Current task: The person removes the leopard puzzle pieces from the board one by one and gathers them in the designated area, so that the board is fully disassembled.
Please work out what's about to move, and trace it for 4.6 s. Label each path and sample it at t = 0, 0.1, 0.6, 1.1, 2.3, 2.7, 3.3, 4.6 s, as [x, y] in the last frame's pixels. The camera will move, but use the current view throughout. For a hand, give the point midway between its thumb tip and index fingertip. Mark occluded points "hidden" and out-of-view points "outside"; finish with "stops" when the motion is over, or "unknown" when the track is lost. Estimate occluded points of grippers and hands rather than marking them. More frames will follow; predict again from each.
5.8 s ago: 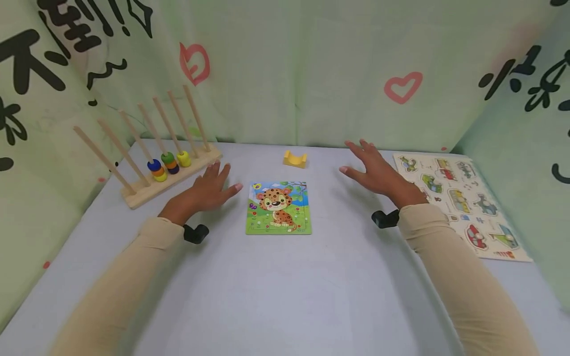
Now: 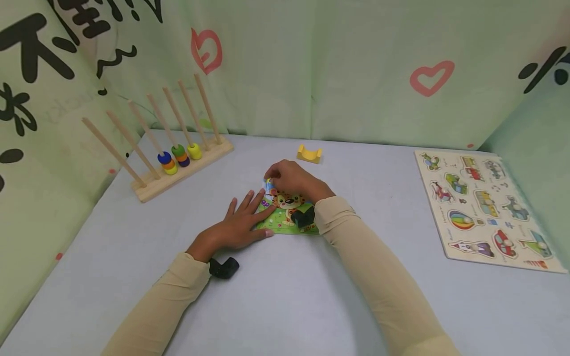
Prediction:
jigsaw piece with bee and leopard ear: [271, 189] [271, 188] [274, 186] [290, 180] [336, 184] stops
right hand: [277, 179] [277, 179] [280, 177] [294, 171] [339, 176] [342, 179] [343, 180] [335, 170]

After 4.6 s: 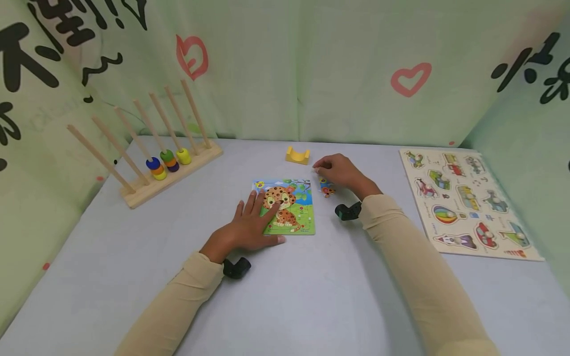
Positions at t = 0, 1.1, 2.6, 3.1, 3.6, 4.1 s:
right hand: [323, 170] [294, 177] [277, 184] [278, 181] [282, 181] [284, 180]

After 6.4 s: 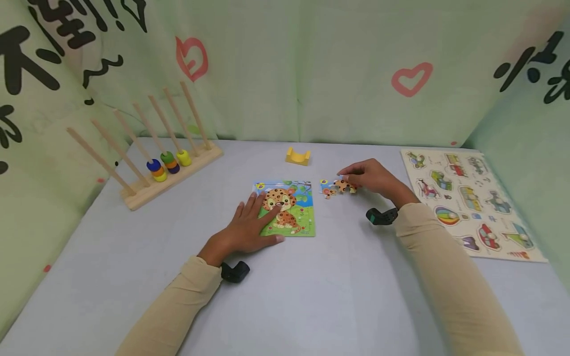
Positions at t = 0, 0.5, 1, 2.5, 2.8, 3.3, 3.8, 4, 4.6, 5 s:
jigsaw piece with leopard forehead: [346, 186] [353, 189] stops
right hand: [347, 176] [356, 181] [356, 182] [356, 177] [350, 172] [331, 172] [316, 175] [313, 175] [305, 179] [302, 180]

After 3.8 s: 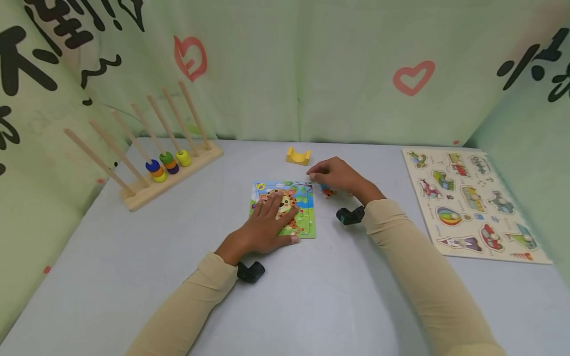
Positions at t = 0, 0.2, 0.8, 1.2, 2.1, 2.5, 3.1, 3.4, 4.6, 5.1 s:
blue and green jigsaw piece: [302, 196] [302, 196] [302, 196] [302, 196] [303, 194] [302, 194] [303, 193] [303, 193] [328, 188] [349, 188]
right hand: [316, 175] [313, 175] [306, 179] [302, 180] [302, 178] [302, 180] [307, 181] [308, 183] [335, 177] [353, 177]

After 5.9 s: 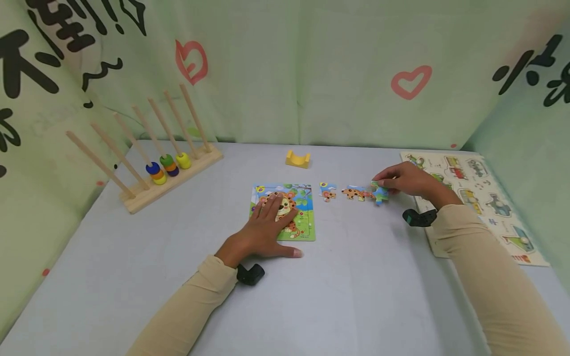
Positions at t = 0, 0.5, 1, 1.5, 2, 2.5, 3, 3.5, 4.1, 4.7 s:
right hand: [382, 182] [390, 187] [388, 187] [384, 180] [371, 176] [355, 176] [340, 176] [315, 180] [294, 183] [282, 187]

